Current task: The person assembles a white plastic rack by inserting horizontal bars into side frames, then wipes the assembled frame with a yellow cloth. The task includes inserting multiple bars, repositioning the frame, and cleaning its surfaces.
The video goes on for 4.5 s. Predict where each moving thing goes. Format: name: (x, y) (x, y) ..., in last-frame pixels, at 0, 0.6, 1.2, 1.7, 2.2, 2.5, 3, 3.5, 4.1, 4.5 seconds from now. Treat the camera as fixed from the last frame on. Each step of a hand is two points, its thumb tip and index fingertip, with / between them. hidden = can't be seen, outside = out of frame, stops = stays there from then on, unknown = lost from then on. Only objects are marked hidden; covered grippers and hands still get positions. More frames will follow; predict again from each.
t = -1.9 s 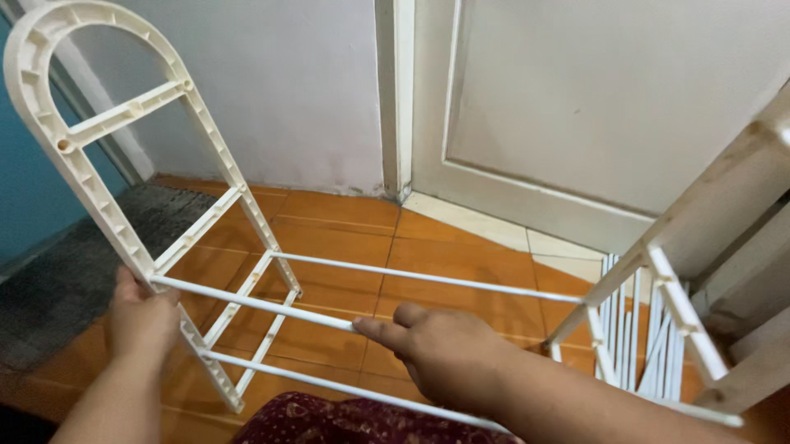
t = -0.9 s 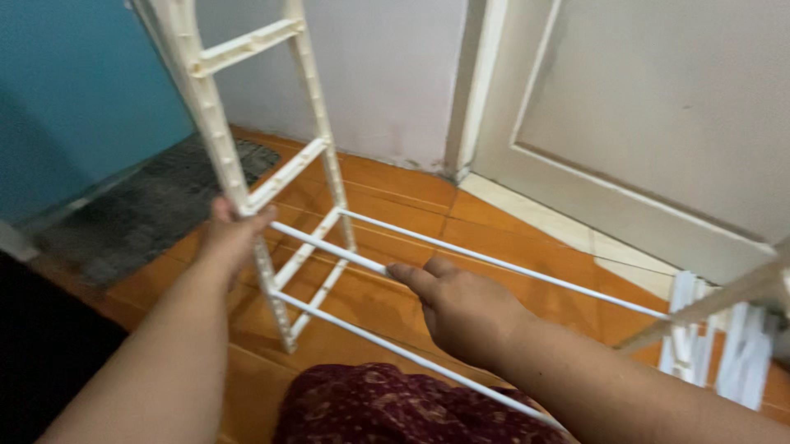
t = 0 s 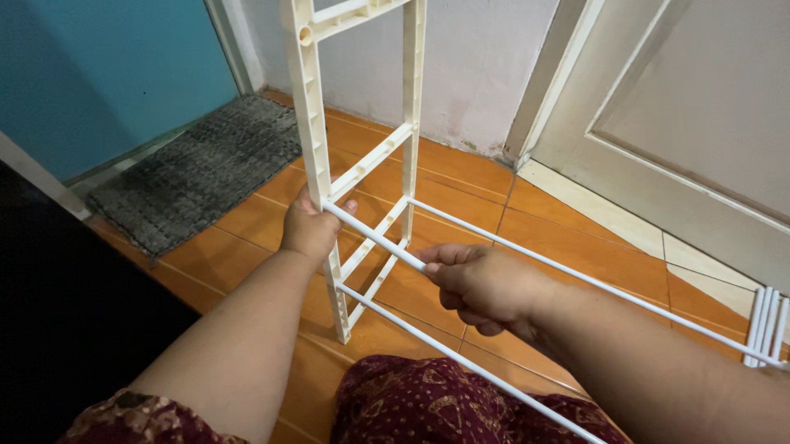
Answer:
white rod: (518, 323) (522, 321) (522, 314) (523, 315) (526, 322) (529, 314) (530, 327) (534, 324) (536, 327) (576, 336)
right hand: (434, 267)/(416, 257) (413, 257)/(398, 241) (431, 273)/(411, 240) (409, 256)/(409, 232) (435, 270)/(425, 260) (423, 263)/(421, 247) (421, 270)/(413, 255) (435, 277)/(433, 252) (437, 270)/(434, 259) (501, 309)/(507, 289)

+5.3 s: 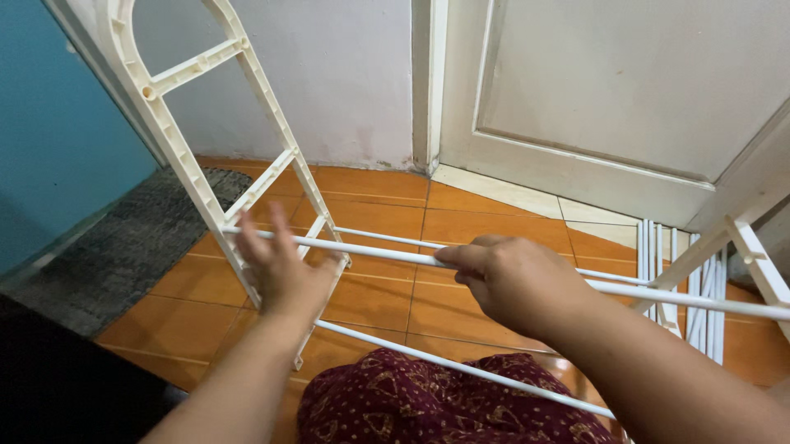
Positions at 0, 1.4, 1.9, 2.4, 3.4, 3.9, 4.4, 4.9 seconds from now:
white rod: (512, 271) (474, 279) (464, 244) (464, 233) (466, 253) (467, 254) (482, 256) (474, 254)
cream plastic arched side frame: (763, 274) (760, 258) (708, 227) (691, 209) (589, 238) stops
left hand: (338, 253)/(267, 203) (459, 287)/(454, 242) (436, 280)/(417, 216) (338, 252)/(294, 203) (280, 246)/(264, 215) (277, 245)/(263, 215) (273, 251)/(262, 213) (281, 244)/(266, 215)
right hand: (461, 271)/(442, 256) (775, 244)/(789, 235) (776, 214)/outside (736, 217)/(760, 201) (399, 261)/(392, 246) (407, 261)/(396, 242) (430, 256)/(439, 260) (389, 263)/(368, 242)

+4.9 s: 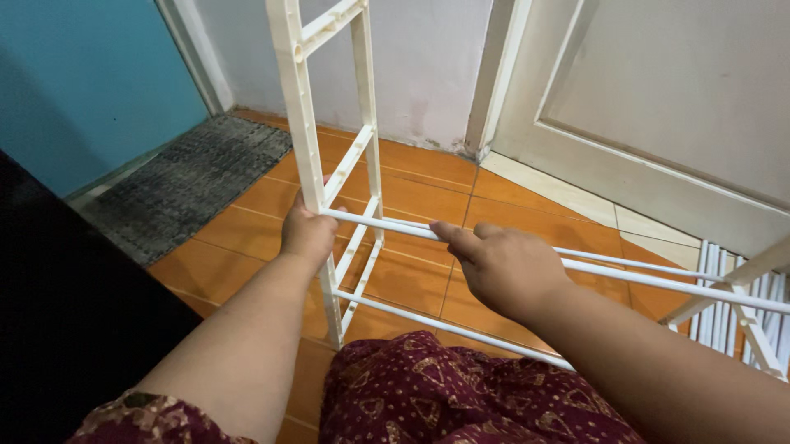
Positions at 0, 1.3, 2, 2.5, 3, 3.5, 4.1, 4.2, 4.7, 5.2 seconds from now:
right hand: (461, 253)/(439, 228) (436, 240)/(435, 228) (451, 241)/(460, 244) (455, 254)/(441, 230) (451, 245)/(443, 229) (464, 250)/(437, 227) (460, 254)/(415, 223) (460, 254)/(415, 224) (442, 248)/(420, 224) (433, 242)/(425, 229)

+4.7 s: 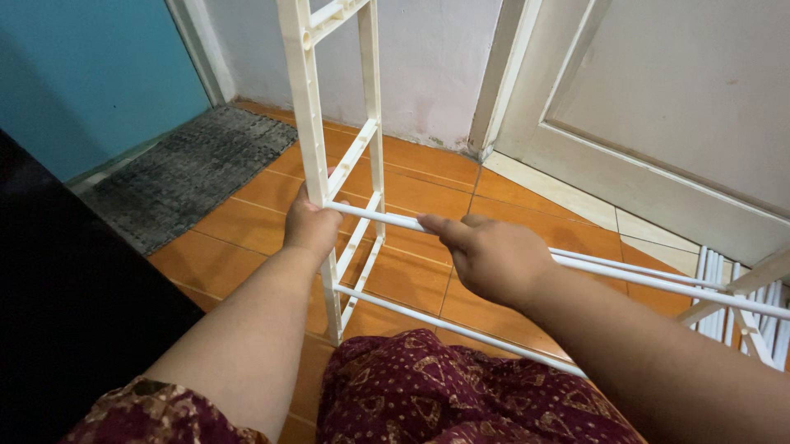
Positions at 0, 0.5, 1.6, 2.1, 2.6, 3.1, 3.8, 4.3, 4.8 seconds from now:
white rod: (558, 260) (561, 261) (559, 264) (559, 265) (556, 261) (548, 260) (535, 270) (537, 267) (533, 262)
left hand: (342, 209)/(335, 173) (341, 212)/(334, 175) (342, 211)/(334, 174) (341, 213)/(334, 176) (344, 206)/(334, 175) (362, 215)/(336, 178) stops
right hand: (446, 245)/(424, 220) (437, 239)/(429, 225) (443, 252)/(439, 225) (440, 246)/(439, 234) (458, 251)/(429, 226) (442, 247)/(406, 221) (384, 230)/(361, 219) (382, 232)/(362, 219) (406, 244)/(362, 212)

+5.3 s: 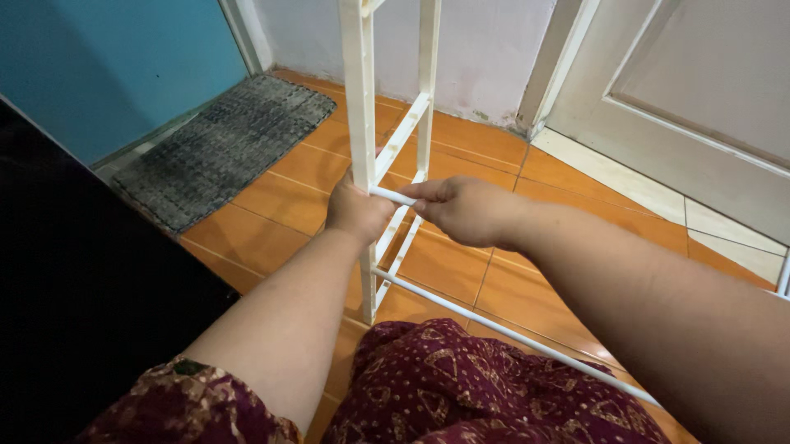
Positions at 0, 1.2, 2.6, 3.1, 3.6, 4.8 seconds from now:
cream plastic arched side frame: (400, 138) (397, 135) (401, 131) (399, 132) (400, 137) (400, 108)
white rod: (592, 271) (601, 261) (605, 255) (603, 255) (593, 283) (670, 271)
left hand: (399, 198)/(382, 152) (400, 189)/(380, 147) (402, 180)/(378, 145) (408, 184)/(379, 149) (405, 193)/(382, 151) (387, 248)/(413, 283)
right hand: (416, 207)/(400, 195) (428, 214)/(407, 190) (456, 222)/(443, 197) (444, 204)/(440, 200) (403, 201)/(381, 183) (455, 289)/(413, 265)

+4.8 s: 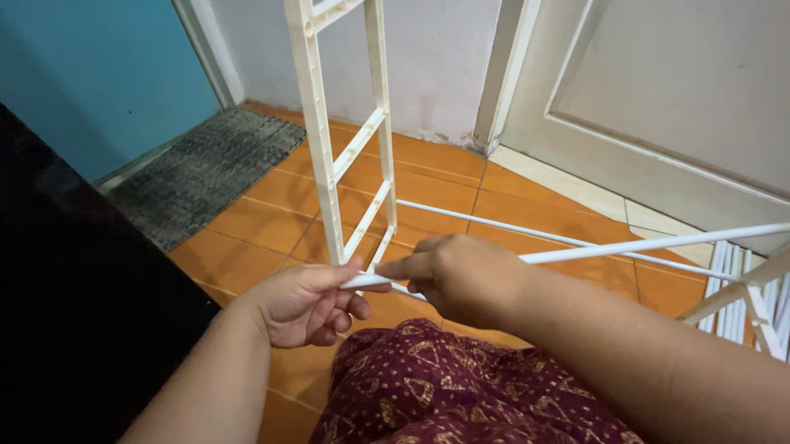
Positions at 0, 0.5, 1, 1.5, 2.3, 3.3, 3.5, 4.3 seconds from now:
cream plastic arched side frame: (358, 144) (358, 144) (358, 144) (358, 144) (358, 144) (358, 144) (358, 144) (361, 178)
white rod: (580, 253) (550, 265) outside outside (739, 435) hidden hidden hidden
white rod: (501, 337) (501, 337) (501, 337) (491, 341) (483, 350) (490, 342) (507, 345) (497, 354)
left hand: (356, 259)/(382, 289) (225, 200)/(243, 219) (434, 97)/(456, 111) (586, 358)/(569, 316) (517, 351)/(518, 346) (390, 288)/(381, 278) (341, 285)/(304, 267) (358, 287)/(348, 273)
right hand: (415, 286)/(377, 269) (636, 281)/(633, 264) outside outside outside (588, 371)/(591, 355) (555, 358)/(551, 339) (403, 307)/(407, 303)

